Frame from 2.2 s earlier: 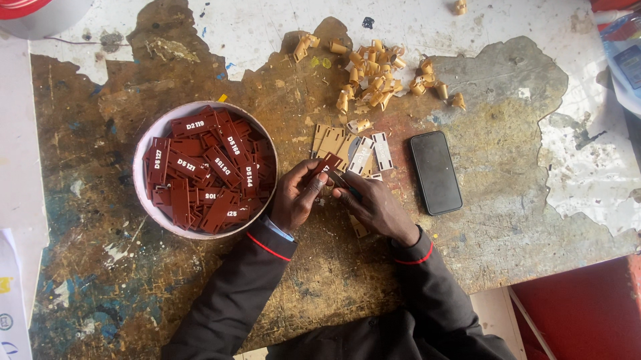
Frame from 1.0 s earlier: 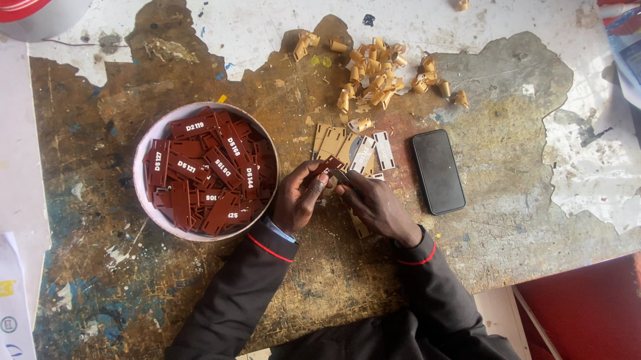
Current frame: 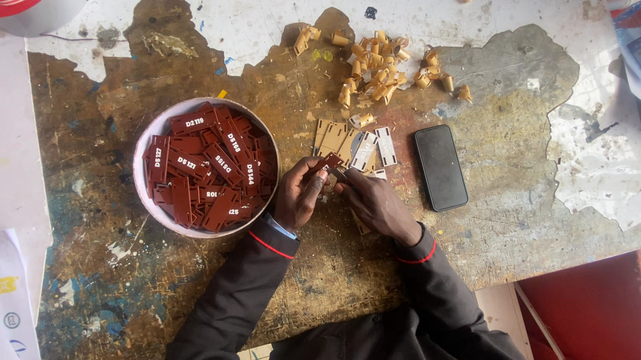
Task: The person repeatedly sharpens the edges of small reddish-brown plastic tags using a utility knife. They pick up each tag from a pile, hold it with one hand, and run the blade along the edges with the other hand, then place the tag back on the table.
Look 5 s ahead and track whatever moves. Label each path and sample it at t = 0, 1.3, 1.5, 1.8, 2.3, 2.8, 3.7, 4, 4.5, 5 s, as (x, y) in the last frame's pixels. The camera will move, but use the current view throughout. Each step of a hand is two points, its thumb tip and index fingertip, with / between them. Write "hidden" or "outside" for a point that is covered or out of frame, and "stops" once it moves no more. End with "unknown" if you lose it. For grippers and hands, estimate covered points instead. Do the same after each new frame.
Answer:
reddish-brown plastic tag: (325, 166) (322, 165) (325, 169) (333, 171) (342, 162) (322, 168) (324, 169) (323, 169) (324, 169) (332, 164)
teal and red utility knife: (348, 182) (358, 178) (365, 176) (368, 177) (377, 186) (361, 190) (363, 189) (361, 189) (363, 188) (368, 186)
left hand: (324, 171)/(331, 163) (329, 171)/(326, 151) (333, 175)/(337, 152) (335, 176)/(348, 169) (334, 185)/(336, 166) (322, 174)/(323, 169) (325, 174)/(324, 168) (326, 175)/(323, 170) (327, 177)/(323, 165) (328, 172)/(330, 163)
right hand: (341, 186)/(342, 187) (349, 181)/(352, 189) (347, 178)/(353, 176) (348, 175)/(351, 174) (367, 161)/(367, 165) (340, 177)/(344, 175) (345, 174)/(348, 173) (344, 175)/(345, 175) (347, 173)/(349, 172) (356, 168)/(357, 170)

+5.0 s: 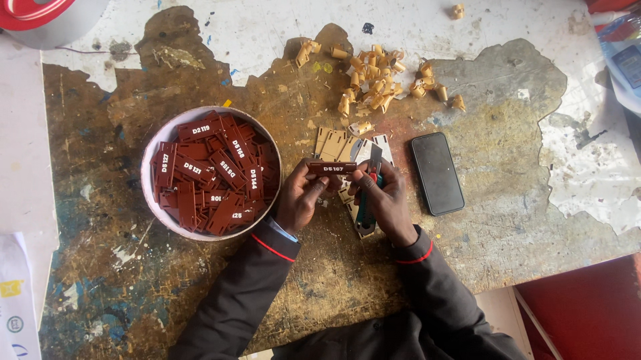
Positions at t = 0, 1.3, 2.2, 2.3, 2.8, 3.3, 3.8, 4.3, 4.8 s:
reddish-brown plastic tag: (333, 169) (337, 174) (342, 176) (330, 183) (331, 188) (336, 186) (326, 171) stops
teal and red utility knife: (368, 190) (370, 189) (372, 191) (365, 198) (360, 199) (361, 192) (355, 193) (371, 180) (379, 173)
left hand: (328, 177)/(331, 168) (324, 173)/(326, 163) (330, 181)/(326, 161) (344, 187)/(335, 166) (334, 178)/(341, 184) (308, 166)/(341, 147) (323, 178)/(324, 164) (324, 175)/(324, 163) (326, 177)/(329, 168)
right hand: (356, 172)/(357, 175) (356, 171)/(357, 175) (358, 171)/(359, 175) (346, 181)/(348, 186) (334, 191)/(338, 194) (351, 186)/(351, 186) (332, 200)/(334, 200) (354, 182)/(356, 183) (366, 173)/(373, 143)

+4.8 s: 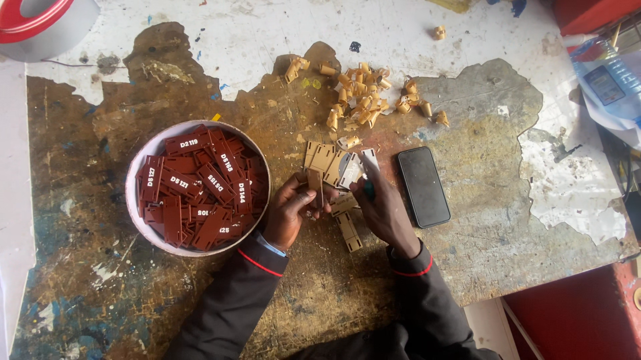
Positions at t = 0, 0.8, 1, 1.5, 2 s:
teal and red utility knife: (367, 187) (341, 200) stops
right hand: (354, 188)/(361, 157) (334, 200)/(335, 209) (329, 201)/(331, 213) stops

